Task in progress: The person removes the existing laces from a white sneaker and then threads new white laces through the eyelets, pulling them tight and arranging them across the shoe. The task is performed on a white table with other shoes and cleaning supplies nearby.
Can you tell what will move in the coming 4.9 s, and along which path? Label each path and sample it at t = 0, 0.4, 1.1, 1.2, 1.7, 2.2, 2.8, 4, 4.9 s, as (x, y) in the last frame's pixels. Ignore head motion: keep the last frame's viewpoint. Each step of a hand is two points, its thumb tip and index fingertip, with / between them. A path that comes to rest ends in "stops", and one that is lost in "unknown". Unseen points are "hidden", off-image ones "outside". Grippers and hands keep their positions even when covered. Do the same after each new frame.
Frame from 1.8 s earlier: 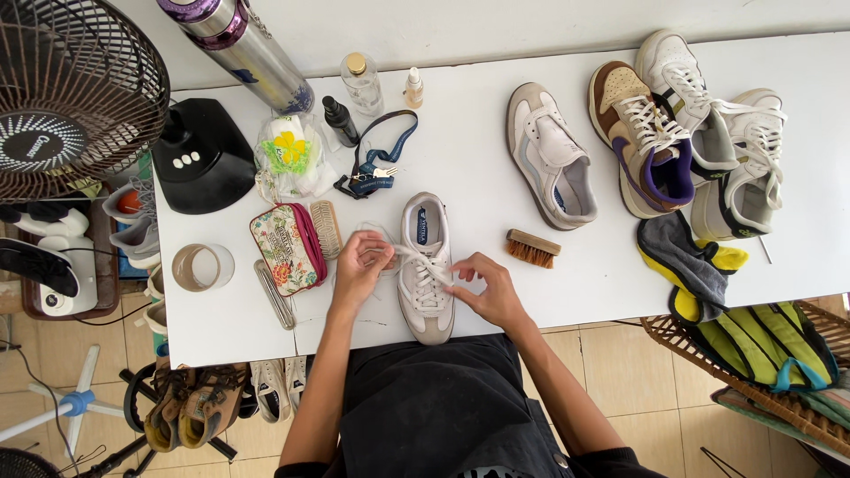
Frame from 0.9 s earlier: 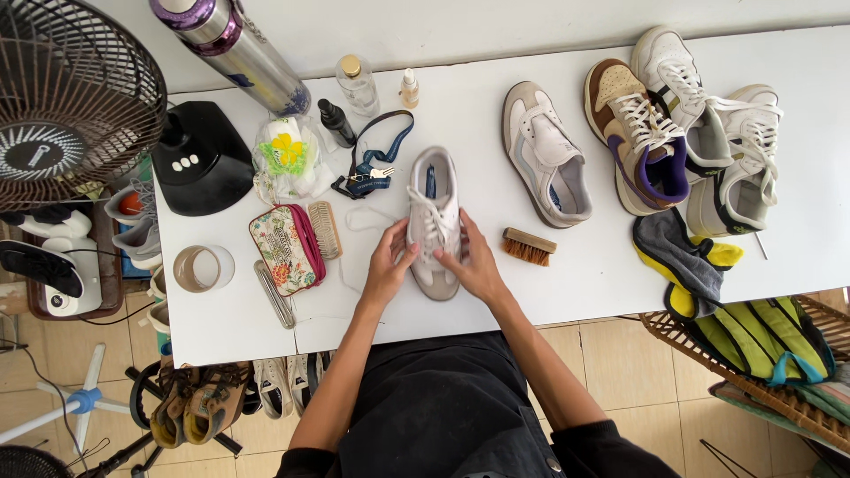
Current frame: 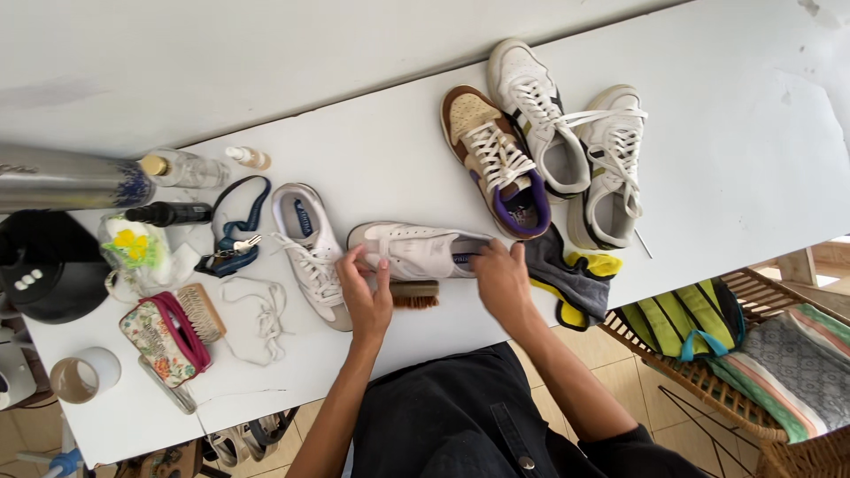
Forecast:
white sneaker with beige toe, open eyelets: (422, 251) (432, 256) (327, 340) (300, 338) (252, 354) (303, 331) (255, 360) (272, 349) (272, 349)
loose white shoelace: (258, 319) (258, 319) (258, 319) (258, 319) (258, 319) (258, 319) (250, 398) (285, 383) (275, 383)
left hand: (391, 261)/(371, 245) (410, 267)/(393, 251) (340, 374)/(316, 322) (308, 365)/(292, 329) (276, 384)/(261, 350) (326, 360)/(316, 344) (249, 417)/(253, 423) (275, 405)/(278, 382) (253, 402)/(258, 395)
right hand: (480, 275)/(470, 272) (449, 281)/(449, 266) (344, 348)/(344, 332) (331, 339)/(333, 330) (269, 390)/(297, 360) (344, 325)/(362, 317) (293, 362)/(282, 341) (287, 390)/(277, 373) (275, 402)/(277, 377)

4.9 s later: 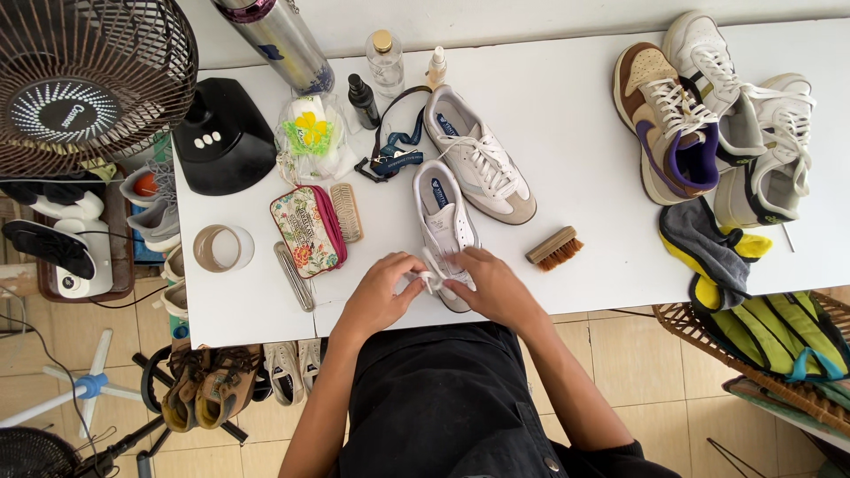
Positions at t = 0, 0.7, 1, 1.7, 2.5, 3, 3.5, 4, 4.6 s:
loose white shoelace: (430, 278) (424, 289) (446, 278) (451, 259) (443, 280) (427, 286) (395, 269) (404, 288) (395, 279)
left hand: (424, 281)/(426, 277) (377, 271)/(377, 265) (383, 266)/(384, 264) (342, 252)/(355, 253) (422, 287)/(427, 288) (452, 302)/(430, 292) (444, 314)/(437, 260) (422, 297)/(419, 298) (462, 280)/(458, 277)
right hand: (445, 285)/(446, 264) (480, 294)/(487, 313) (552, 286)/(533, 295) (565, 234)/(572, 247) (471, 268)/(475, 286) (463, 286)/(468, 293) (450, 298)/(452, 303) (463, 287)/(464, 303) (465, 276)/(458, 261)

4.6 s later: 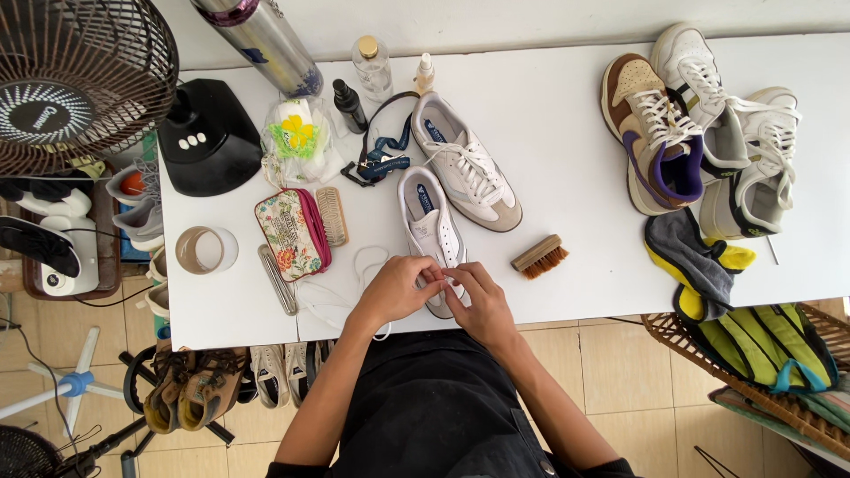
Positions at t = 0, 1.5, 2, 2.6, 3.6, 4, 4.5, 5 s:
loose white shoelace: (379, 285) (376, 290) (375, 287) (404, 269) (403, 302) (435, 293) (441, 290) (457, 274)
left hand: (444, 288)/(440, 286) (453, 279)/(450, 267) (448, 278)/(449, 268) (360, 202)/(360, 194) (432, 321)/(428, 286) (432, 298)/(428, 313) (429, 297)/(425, 315) (413, 294)/(414, 307)
right hand: (447, 285)/(440, 269) (460, 281)/(458, 280) (450, 283)/(461, 279) (448, 291)/(462, 278) (428, 301)/(434, 305) (477, 264)/(481, 250) (481, 262)/(485, 244) (519, 252)/(522, 248)

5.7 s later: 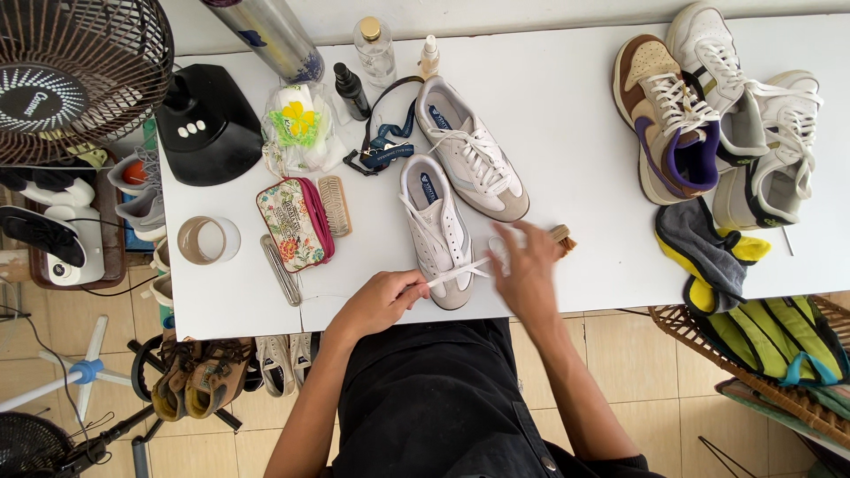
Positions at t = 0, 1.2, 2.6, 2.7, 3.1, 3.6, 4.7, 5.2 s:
white sneaker with beige toe, open eyelets: (437, 231) (437, 231) (436, 228) (435, 227) (433, 227) (423, 225) stops
loose white shoelace: (458, 274) (493, 262) (500, 256) (499, 255) (499, 256) (504, 251) (438, 271) (434, 270)
left hand: (423, 287)/(420, 303) (435, 284)/(429, 295) (433, 266)/(435, 262) (432, 264)/(434, 262) (429, 278)/(432, 265) (439, 282)/(430, 260) (438, 289)/(425, 260) (436, 274)/(423, 261)
right hand: (494, 253)/(494, 226) (430, 289)/(432, 276) (430, 278)/(434, 282) (429, 279)/(434, 281) (434, 281)/(438, 277) (438, 278)/(436, 269) (438, 260)/(433, 270) (434, 263)/(436, 269)

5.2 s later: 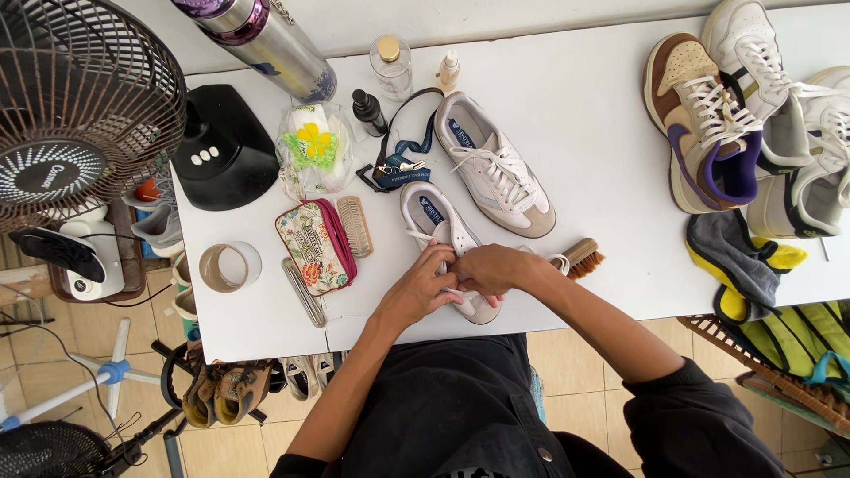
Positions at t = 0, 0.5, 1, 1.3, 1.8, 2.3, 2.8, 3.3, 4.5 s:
white sneaker with beige toe, open eyelets: (448, 247) (451, 252) (445, 251) (456, 254) (467, 271) (465, 280) (466, 295) (466, 295) (465, 276)
loose white shoelace: (462, 295) (470, 288) (457, 282) (451, 283) (434, 286) (462, 351) (530, 305) (534, 309) (486, 311)
left hand: (464, 300)/(450, 286) (469, 307)/(448, 290) (438, 277)/(433, 278) (432, 263)/(431, 265) (358, 259)/(360, 260) (422, 381)/(416, 372) (451, 314)/(458, 308) (456, 317)/(465, 320) (456, 338)/(435, 310)
right hand: (462, 289)/(463, 293) (496, 243)/(479, 239) (441, 304)/(464, 273) (463, 309)/(478, 300) (498, 327)/(507, 309) (445, 288)/(447, 283) (455, 314)/(449, 314) (464, 332)/(457, 331) (501, 326)/(509, 269)

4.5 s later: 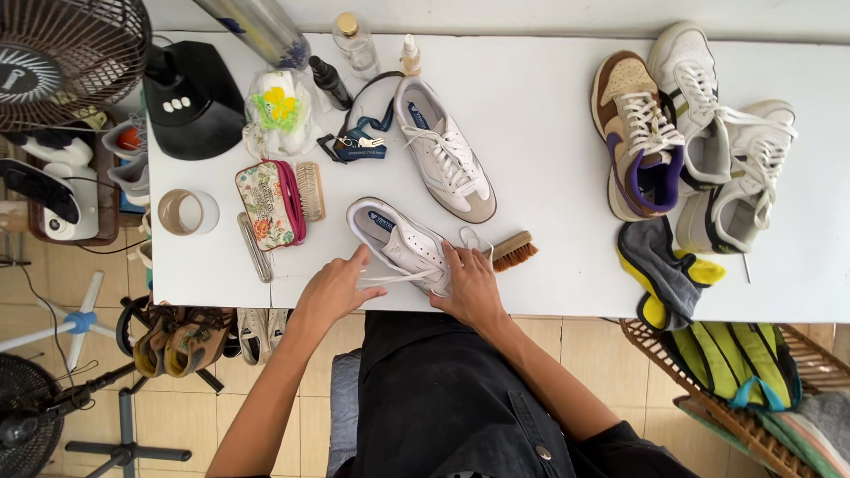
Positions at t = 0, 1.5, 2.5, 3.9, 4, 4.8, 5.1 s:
white sneaker with beige toe, open eyelets: (404, 247) (400, 248) (402, 250) (406, 251) (405, 250) (390, 241) (383, 236)
loose white shoelace: (412, 276) (423, 271) (352, 267) (345, 272) (345, 271) (373, 290) (375, 263)
left hand: (380, 296)/(365, 268) (414, 274)/(413, 281) (331, 261)/(338, 267) (419, 257)/(419, 261) (417, 252)/(414, 257) (430, 333)/(409, 334) (360, 237)/(338, 225)
right hand: (431, 297)/(445, 245) (430, 296)/(446, 245) (435, 297)/(454, 251) (453, 270)/(448, 260) (458, 276)/(449, 263) (429, 279)/(435, 275) (391, 292)/(420, 292)

